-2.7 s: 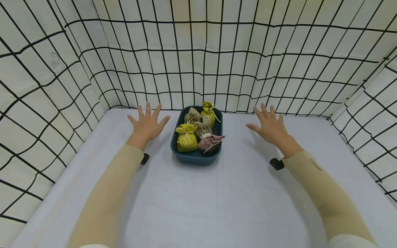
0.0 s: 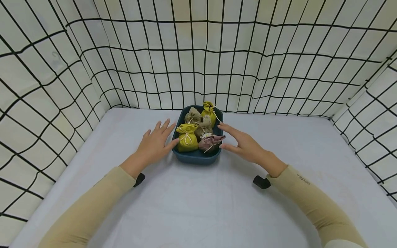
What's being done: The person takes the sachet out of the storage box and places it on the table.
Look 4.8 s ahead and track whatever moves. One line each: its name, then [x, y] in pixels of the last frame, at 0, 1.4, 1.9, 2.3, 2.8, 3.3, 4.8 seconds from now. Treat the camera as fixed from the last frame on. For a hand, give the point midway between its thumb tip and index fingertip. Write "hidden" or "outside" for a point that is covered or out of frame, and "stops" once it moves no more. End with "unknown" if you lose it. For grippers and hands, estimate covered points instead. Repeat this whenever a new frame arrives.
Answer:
right hand: [212, 136] [202, 142] [201, 143] [201, 142] [200, 140] [203, 141] [206, 145]

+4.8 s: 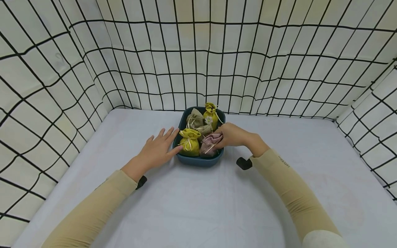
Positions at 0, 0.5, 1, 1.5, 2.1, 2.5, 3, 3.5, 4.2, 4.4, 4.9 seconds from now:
pink drawstring sachet: [210, 145] [210, 142] [210, 139] [212, 137] [215, 131] [220, 128] [228, 125] [244, 122] [261, 122] stops
right hand: [208, 146] [211, 143] [211, 139] [210, 135] [212, 128] [216, 124] [225, 124] [239, 118] [256, 118] stops

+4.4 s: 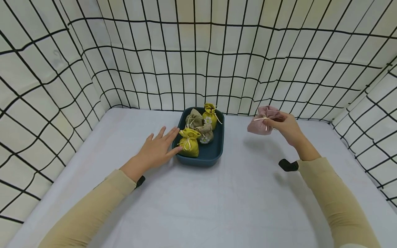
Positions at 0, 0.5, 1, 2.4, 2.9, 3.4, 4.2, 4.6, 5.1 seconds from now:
right hand: [256, 119] [255, 118] [256, 119] [260, 123] [259, 123] [260, 125] [269, 125] [272, 127] [272, 125]

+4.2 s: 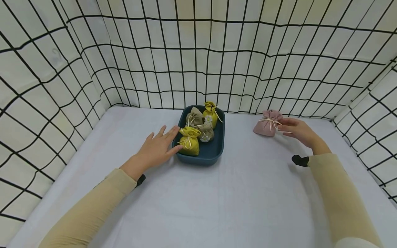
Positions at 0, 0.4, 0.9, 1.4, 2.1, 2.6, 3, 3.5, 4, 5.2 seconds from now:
right hand: [270, 124] [273, 125] [273, 123] [267, 120] [242, 121] [226, 129] [216, 129] [207, 126] [201, 126] [194, 132]

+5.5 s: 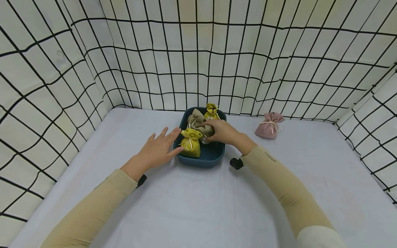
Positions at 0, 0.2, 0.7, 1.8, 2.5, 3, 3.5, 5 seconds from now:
beige sachet with white daisy: [207, 133] [207, 133] [207, 132] [209, 127] [214, 128] [218, 135] [229, 138] [265, 133]
right hand: [195, 134] [195, 133] [197, 131] [205, 122] [210, 122] [215, 130] [226, 131] [263, 126]

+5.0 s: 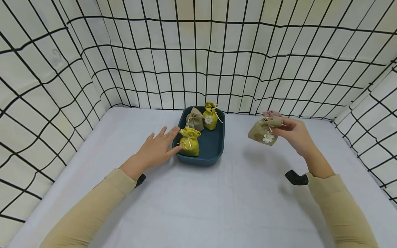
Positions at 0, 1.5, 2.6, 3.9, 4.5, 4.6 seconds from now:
beige sachet with white daisy: [264, 132] [292, 132] stops
right hand: [262, 124] [290, 125] [290, 126] [291, 126] [288, 127] [288, 127]

